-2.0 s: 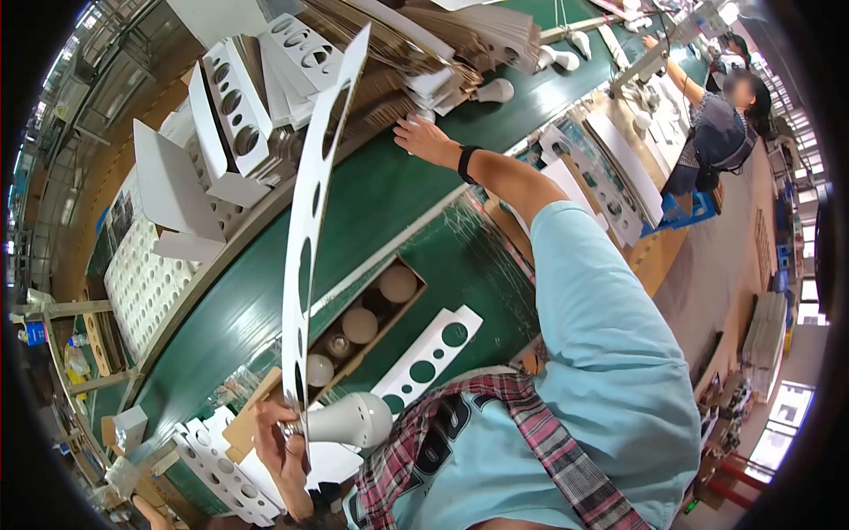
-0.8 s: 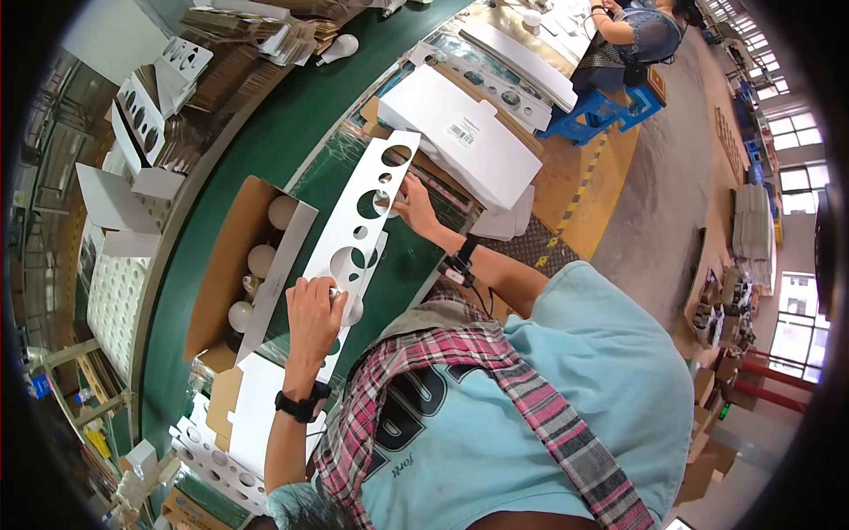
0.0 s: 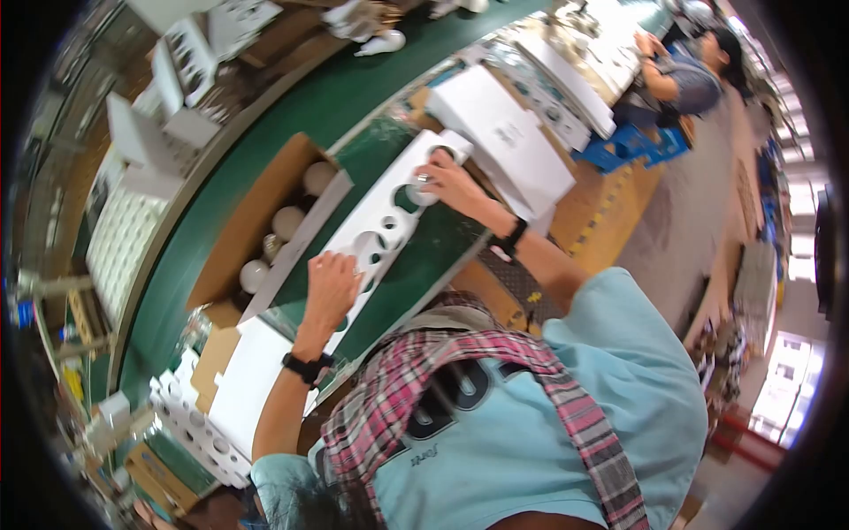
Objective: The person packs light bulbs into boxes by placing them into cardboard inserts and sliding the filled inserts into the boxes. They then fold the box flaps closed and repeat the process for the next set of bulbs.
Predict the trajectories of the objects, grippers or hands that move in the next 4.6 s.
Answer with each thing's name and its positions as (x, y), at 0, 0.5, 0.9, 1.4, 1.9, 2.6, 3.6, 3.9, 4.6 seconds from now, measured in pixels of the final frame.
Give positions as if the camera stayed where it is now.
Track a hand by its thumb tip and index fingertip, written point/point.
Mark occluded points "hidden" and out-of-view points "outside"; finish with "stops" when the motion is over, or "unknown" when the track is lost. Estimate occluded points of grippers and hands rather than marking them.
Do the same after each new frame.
white cardboard insert with holes: (386, 223) (258, 246) (249, 252) (259, 248) (266, 254) (274, 245) (268, 239) (268, 247) (172, 233)
long white cardboard box: (269, 236) (269, 236) (269, 236) (269, 236) (269, 236) (269, 236) (269, 236) (267, 241) (177, 230)
white light bulb: (356, 258) (225, 294) (228, 299) hidden hidden hidden hidden (225, 301) (144, 276)
white light bulb: (422, 188) (300, 194) (281, 196) (300, 190) (301, 205) (300, 208) (300, 205) (300, 204) (204, 197)
left hand: (362, 277)/(353, 266) (224, 309)/(215, 300) (228, 306)/(222, 299) (235, 302)/(230, 295) (239, 294)/(239, 280) (260, 246)/(249, 232) (269, 261)/(265, 241) (251, 306)/(245, 296) (159, 296)/(158, 286)
right hand: (423, 188)/(418, 177) (311, 196)/(310, 184) (281, 203)/(280, 194) (301, 194)/(295, 193) (305, 210)/(299, 205) (306, 213)/(298, 212) (302, 211)/(289, 198) (333, 182)/(336, 174) (238, 170)/(235, 171)

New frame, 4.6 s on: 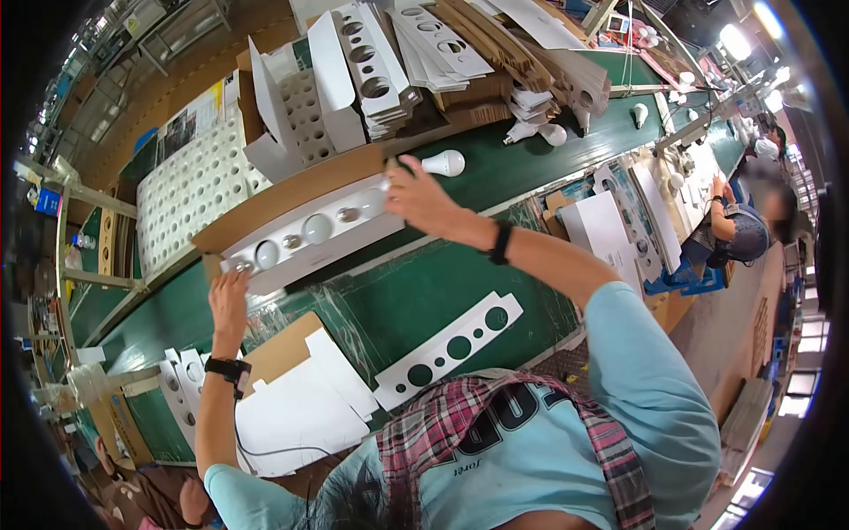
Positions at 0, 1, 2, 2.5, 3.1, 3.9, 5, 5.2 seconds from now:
white cardboard insert with holes: (300, 237) (156, 317) stops
long white cardboard box: (302, 235) (166, 308) stops
long white cardboard box: (269, 122) (254, 94) (455, 275) (432, 289) (466, 290) (442, 299) (453, 311) (451, 300)
white light bulb: (243, 266) (172, 294) hidden hidden hidden hidden hidden hidden
white light bulb: (348, 215) (232, 258) (232, 258) (232, 258) (232, 258) (232, 258) hidden hidden
white light bulb: (444, 163) (444, 163) (444, 163) (444, 163) (444, 163) (335, 207) (453, 337) (444, 306)
left hand: (242, 288)/(244, 276) (202, 311)/(200, 301) (405, 327)/(410, 322) (414, 311)/(409, 307) (443, 324)/(435, 311) (414, 354)/(419, 328) (417, 352)/(407, 327) (401, 356)/(404, 327)
right hand: (401, 208)/(398, 208) (261, 150)/(265, 139) (546, 242)/(542, 242) (460, 294)/(453, 283) (483, 317)/(476, 303) (350, 225)/(341, 198) (473, 347)/(460, 314) (451, 308)/(460, 300)

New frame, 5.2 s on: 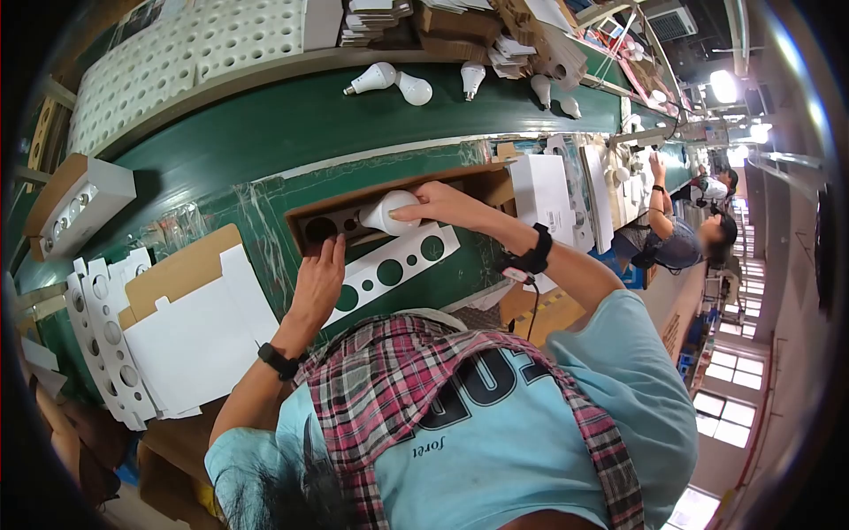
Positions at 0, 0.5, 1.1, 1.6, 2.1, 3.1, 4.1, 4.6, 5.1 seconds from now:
long white cardboard box: (395, 212) (392, 213) (366, 214) (364, 211) (358, 214) (365, 213) (365, 213) (368, 219) (361, 220)
white light bulb: (391, 212) (361, 220) (315, 228) stops
white light bulb: (414, 87) (414, 87) (414, 87) (370, 98) (454, 167) (369, 219) (386, 204) stops
white light bulb: (373, 78) (373, 78) (373, 78) (373, 78) (373, 78) (373, 78) (452, 213) (459, 192) (434, 193)
left hand: (329, 270)/(338, 236) (330, 270)/(341, 237) (294, 276)/(304, 247) (333, 265)/(339, 228) (348, 255)/(362, 234) (235, 134)/(231, 114) (398, 266)/(401, 222) (384, 245)/(397, 210) (380, 241)/(393, 228)
right hand: (398, 217)/(403, 216) (347, 226)/(359, 189) (418, 74)/(406, 85) (367, 95)/(375, 104) (498, 163)/(461, 139) (359, 236)/(368, 205) (475, 253)/(454, 182) (455, 209)/(464, 177) (432, 208)/(443, 192)

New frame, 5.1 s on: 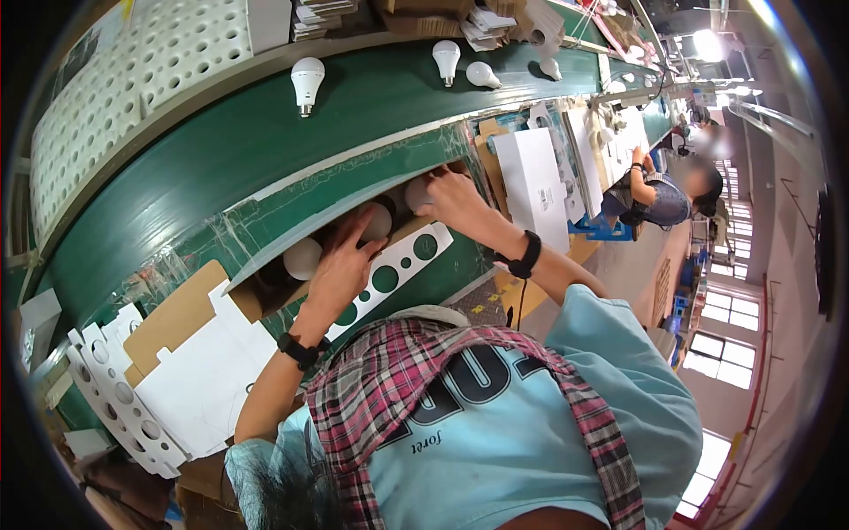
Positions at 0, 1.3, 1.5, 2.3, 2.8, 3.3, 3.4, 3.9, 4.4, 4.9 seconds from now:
white cardboard insert with holes: (382, 281) (382, 281) (382, 281) (382, 281) (382, 281) (382, 281) (382, 281) (382, 281) (395, 290) (463, 257)
white light bulb: (306, 83) (286, 99) (308, 103) (329, 244) stops
white light bulb: (446, 60) (446, 60) (446, 60) (446, 60) (446, 60) (446, 60) (446, 60) (348, 85) (531, 147) (512, 321)
left hand: (371, 258)/(383, 241) (333, 291)/(337, 263) (314, 292)/(326, 263) (303, 301)/(320, 279) (300, 300)/(319, 276) (335, 343)/(333, 315) (337, 343)/(330, 307) (335, 346)/(322, 304) (345, 354)/(345, 312) (402, 333)/(420, 320)
right hand: (420, 210)/(430, 190) (294, 89)/(296, 80) (345, 88)/(343, 72) (355, 248)/(353, 240) (349, 246)/(348, 241) (404, 97)/(386, 78) (398, 77)/(376, 64) (362, 78)/(345, 64) (556, 176)/(544, 132) (539, 332)/(508, 309)

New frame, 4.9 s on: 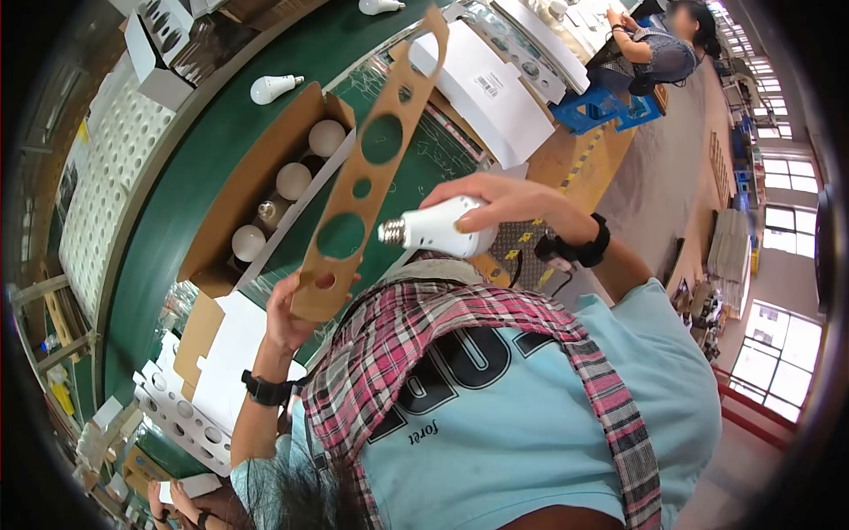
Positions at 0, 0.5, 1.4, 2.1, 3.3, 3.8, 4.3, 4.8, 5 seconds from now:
white cardboard insert with holes: (365, 179) (300, 135) (307, 123) (92, 249) (381, 185) (379, 193) (386, 201) (288, 209) (255, 202)
white light bulb: (444, 228) (346, 246) (296, 231) (179, 345) (352, 264) (346, 259) (341, 268) (235, 274) (211, 269)
white light bulb: (275, 87) (275, 87) (275, 87) (218, 145) (411, 166) (409, 163) (420, 163) (356, 147) (302, 141)
left hand: (294, 272)/(337, 257) (262, 250)/(296, 223) (262, 276)/(244, 238) (141, 363)/(146, 353) (343, 268)/(333, 253) (347, 262)/(337, 254) (345, 271)/(338, 260) (240, 295)/(229, 286) (215, 274)/(205, 266)
right hand: (455, 228)/(422, 214) (380, 265)/(340, 215) (305, 209)/(309, 274) (229, 138)/(222, 151) (406, 178)/(408, 140) (409, 176)/(422, 153) (420, 179)/(412, 172) (356, 156)/(346, 141) (298, 151)/(293, 138)

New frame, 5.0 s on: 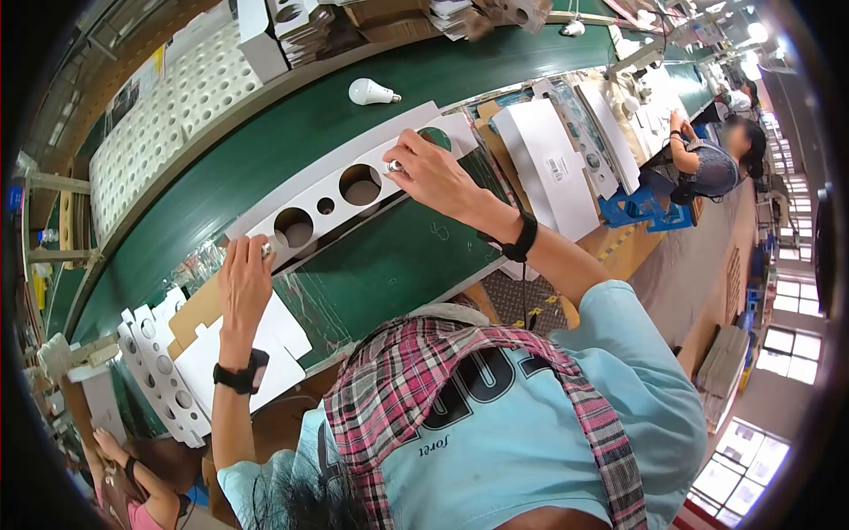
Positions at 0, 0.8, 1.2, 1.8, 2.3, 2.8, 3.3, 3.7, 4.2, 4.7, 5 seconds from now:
white cardboard insert with holes: (332, 203) (331, 210) (332, 214) (332, 211) (336, 213) (336, 213) (336, 213) (336, 213) (336, 213) (371, 100) (359, 69)
long white cardboard box: (338, 205) (338, 205) (338, 205) (338, 205) (338, 205) (336, 207) (335, 205) (334, 207) (335, 205) (371, 96) (359, 67)
white light bulb: (301, 238) (301, 238) (301, 238) (301, 238) (301, 238) (301, 238) (301, 238) (301, 238) (301, 238) (335, 116) (326, 81)
white light bulb: (358, 201) (358, 201) (358, 201) (358, 201) (358, 201) (358, 201) (358, 201) (358, 201) (358, 201) (394, 95) (380, 64)
white light bulb: (409, 171) (409, 171) (409, 171) (409, 171) (409, 171) (409, 171) (409, 171) (409, 171) (409, 171) (444, 74) (423, 46)
white light bulb: (329, 219) (329, 219) (329, 219) (329, 219) (329, 219) (329, 219) (329, 219) (329, 219) (329, 219) (366, 103) (355, 70)
white light bulb: (395, 166) (382, 174) (379, 183) (381, 185) (383, 185) (383, 183) (383, 183) (383, 183) (383, 183) (422, 79) (403, 51)
left hand: (268, 254)/(262, 242) (275, 257)/(271, 246) (272, 259)/(276, 243) (308, 226)/(299, 208) (329, 224)/(331, 204) (287, 277)/(292, 264) (283, 276)/(293, 259) (285, 275)/(293, 259) (288, 273)/(292, 261) (315, 144)/(319, 137) (304, 109)/(313, 97)
right hand: (391, 174)/(391, 161) (383, 185)/(384, 175) (382, 191)/(385, 181) (383, 194)/(381, 180) (387, 195)/(379, 180) (432, 168)/(428, 162) (440, 155)/(440, 152) (434, 164)/(428, 151) (418, 193)/(409, 190) (451, 92)/(452, 88) (434, 56)/(427, 51)

